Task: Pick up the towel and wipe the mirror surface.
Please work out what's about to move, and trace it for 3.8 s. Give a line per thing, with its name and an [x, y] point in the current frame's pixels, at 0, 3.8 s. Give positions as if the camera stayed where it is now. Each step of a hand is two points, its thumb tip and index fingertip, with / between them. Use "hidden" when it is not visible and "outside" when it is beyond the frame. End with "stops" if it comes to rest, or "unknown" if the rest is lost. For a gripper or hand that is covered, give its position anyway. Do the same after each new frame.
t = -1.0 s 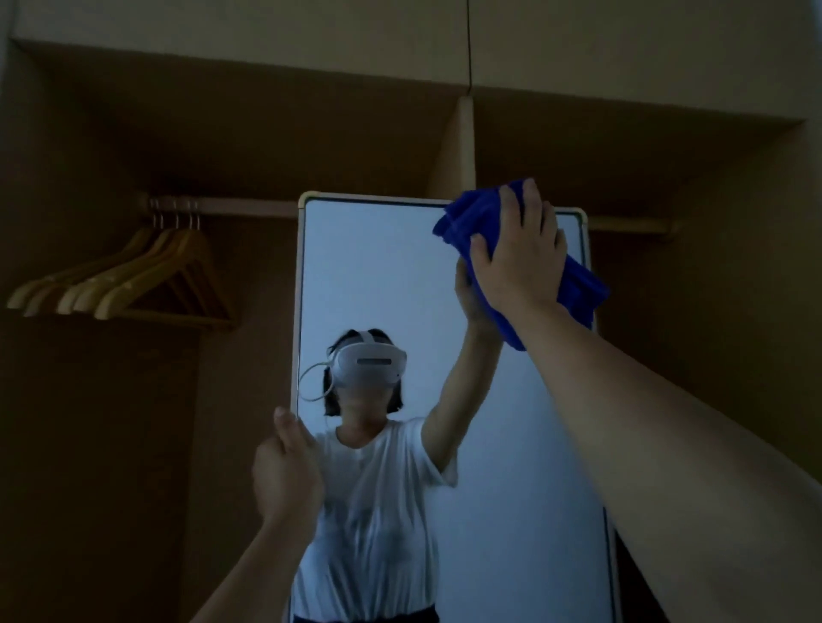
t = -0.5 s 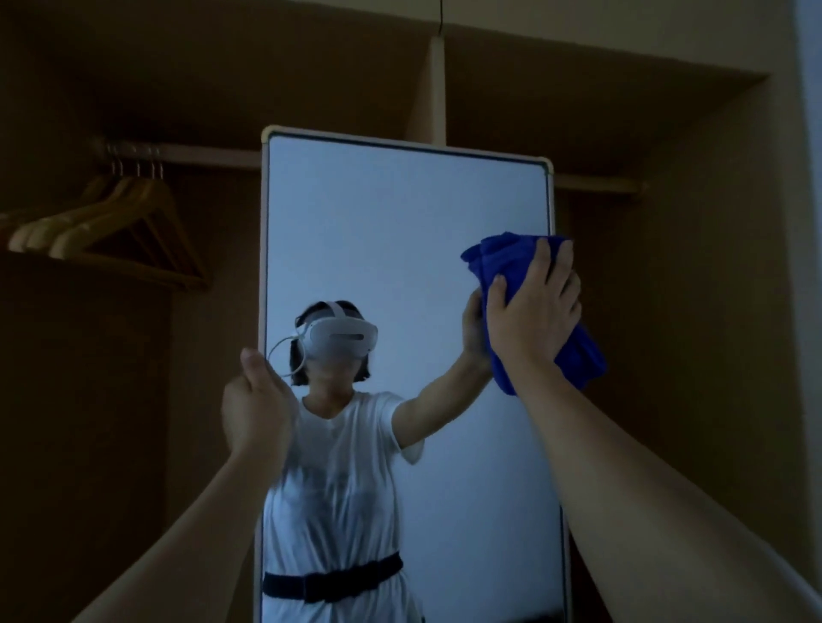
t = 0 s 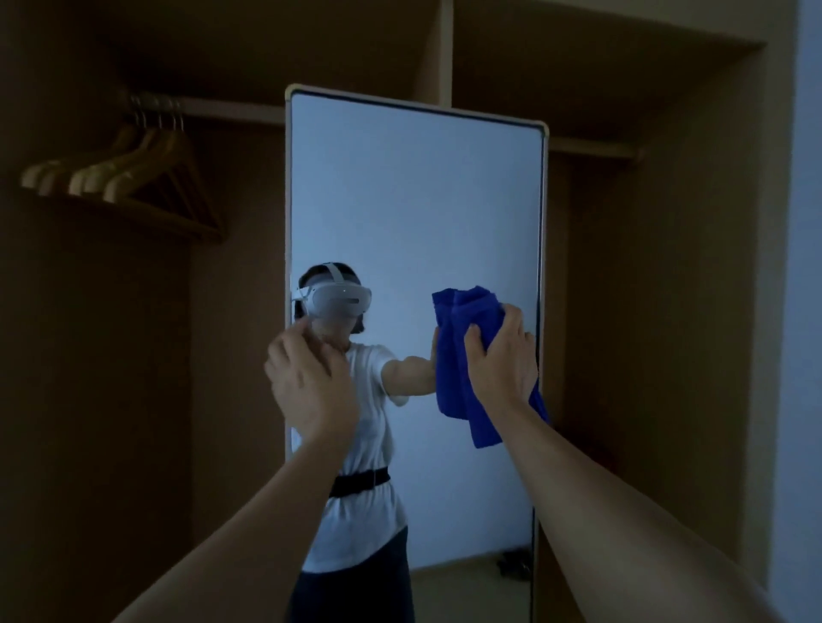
blue towel: [478, 364] [304, 438]
left hand: [323, 348]/[312, 323] [314, 404]/[303, 392]

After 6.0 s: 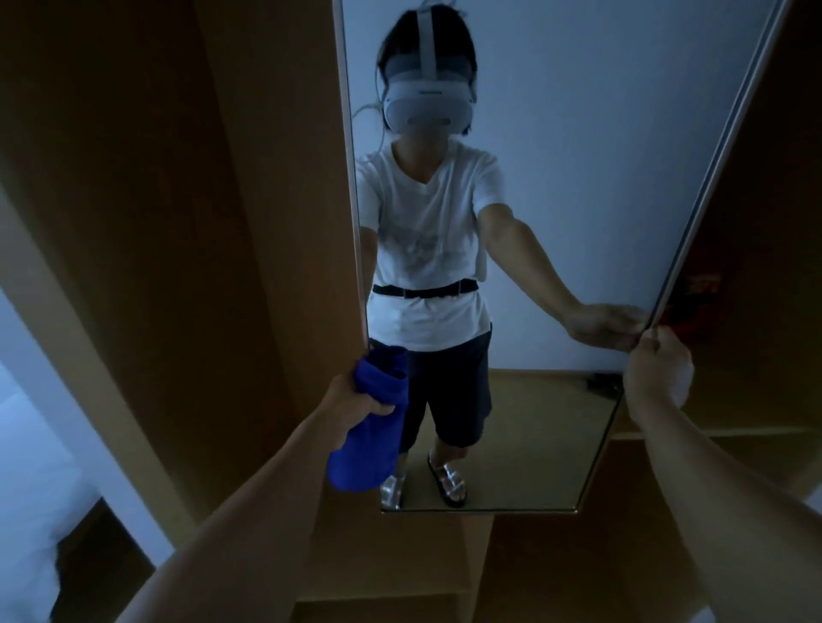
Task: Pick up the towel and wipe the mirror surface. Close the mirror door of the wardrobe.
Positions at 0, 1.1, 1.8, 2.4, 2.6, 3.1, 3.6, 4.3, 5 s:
blue towel: [370, 421] [503, 344] [713, 347] [703, 375] [715, 388] [726, 420] [734, 504] [676, 582] [595, 515]
full-length mirror door: [520, 173] [520, 173] [520, 173] [533, 142] [539, 139] [560, 120] [580, 137] [623, 134] [610, 136]
left hand: [397, 411]/[383, 380] [494, 299]/[474, 263] [363, 233]/[353, 241] [365, 228]/[381, 243] [365, 254]/[347, 269] [428, 341]/[422, 350] [606, 439]/[624, 446] [555, 426]/[562, 417] [532, 371]/[530, 387]
right hand: [657, 334]/[640, 339] [505, 259]/[458, 290] [710, 325]/[704, 308] [705, 351]/[684, 330] [718, 367]/[691, 345] [731, 398]/[699, 368] [733, 475]/[685, 435] [629, 566]/[604, 496] [528, 462]/[539, 435]

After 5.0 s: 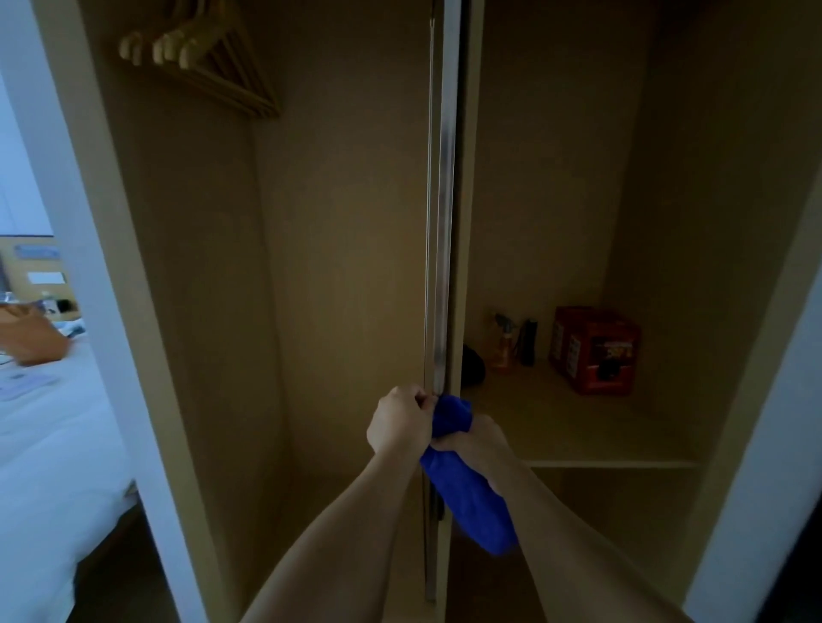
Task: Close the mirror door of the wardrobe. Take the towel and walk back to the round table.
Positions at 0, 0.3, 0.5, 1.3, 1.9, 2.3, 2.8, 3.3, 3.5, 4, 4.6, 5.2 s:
blue towel: [465, 478] [456, 464] [451, 457] [449, 437] [444, 439] [422, 462] [340, 504] outside outside outside outside outside
full-length mirror door: [441, 276] [439, 265] [442, 261] [431, 261] [423, 266] [425, 293] [425, 293] [425, 293] hidden hidden hidden hidden
left hand: [430, 390]/[430, 400] [425, 376]/[427, 384] [427, 368]/[426, 380] [426, 344]/[427, 362] [426, 344]/[430, 364] [413, 411]/[403, 424] [299, 476]/[301, 483] outside/[104, 578] outside outside outside outside
right hand: [427, 444]/[439, 432] [425, 423]/[440, 417] [424, 415]/[435, 411] [418, 389]/[424, 398] [417, 388]/[422, 393] [396, 441]/[409, 419] [332, 522]/[340, 484] outside/[144, 596] outside outside outside outside

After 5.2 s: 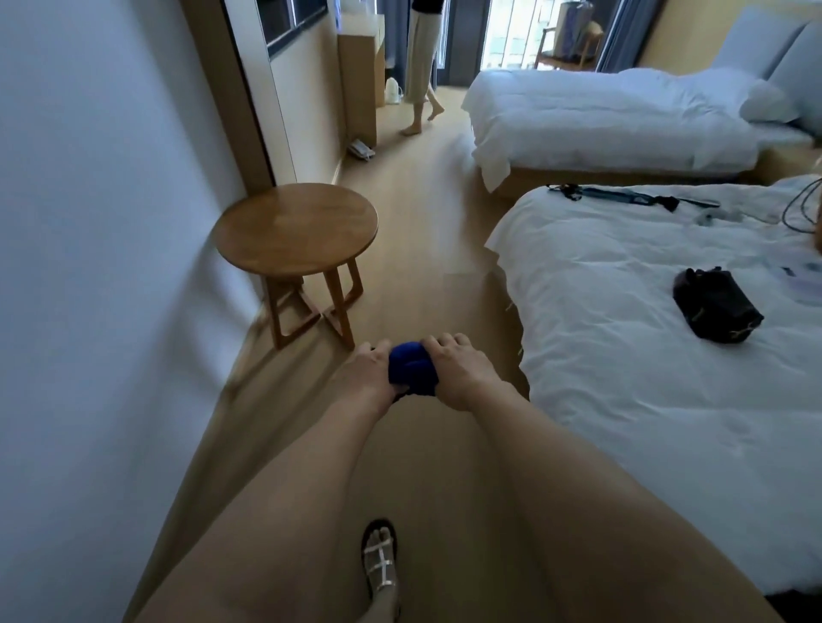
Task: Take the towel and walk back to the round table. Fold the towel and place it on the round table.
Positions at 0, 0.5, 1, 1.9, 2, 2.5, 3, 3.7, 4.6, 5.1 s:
blue towel: [411, 369] [385, 252] [402, 193] [387, 149] [379, 144] [342, 144] [320, 152] [300, 192] [302, 213] [317, 216]
left hand: [406, 380]/[395, 350] [382, 259]/[375, 241] [401, 196]/[390, 187] [387, 153]/[375, 149] [379, 147]/[367, 144] [342, 146]/[328, 144] [322, 151]/[309, 154] [302, 194]/[279, 187] [318, 220]/[307, 221] [309, 219]/[305, 236]
right hand: [432, 381]/[419, 339] [402, 255]/[391, 230] [415, 193]/[405, 176] [398, 146]/[386, 137] [390, 140]/[377, 131] [351, 140]/[336, 133] [326, 148]/[309, 147] [306, 190]/[286, 190] [320, 209]/[314, 215] [303, 204]/[293, 203]

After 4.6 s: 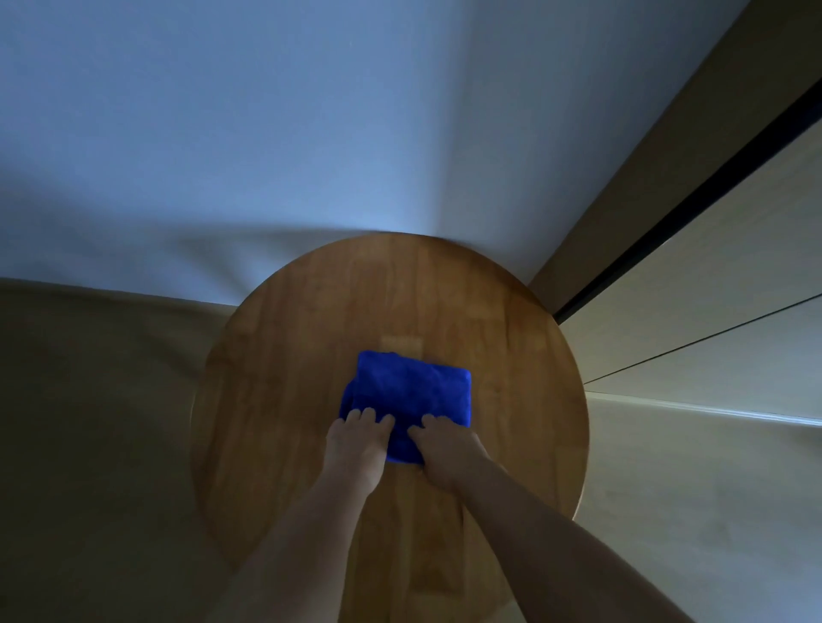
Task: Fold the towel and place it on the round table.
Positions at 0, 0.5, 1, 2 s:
blue towel: [408, 402] [400, 444] [412, 416] [397, 409]
left hand: [375, 448]/[386, 416] [373, 424]/[327, 417] [366, 363]/[354, 330] [357, 411]/[329, 381]
right hand: [419, 453]/[411, 432] [443, 402]/[459, 373] [434, 439]/[461, 425] [453, 414]/[467, 390]

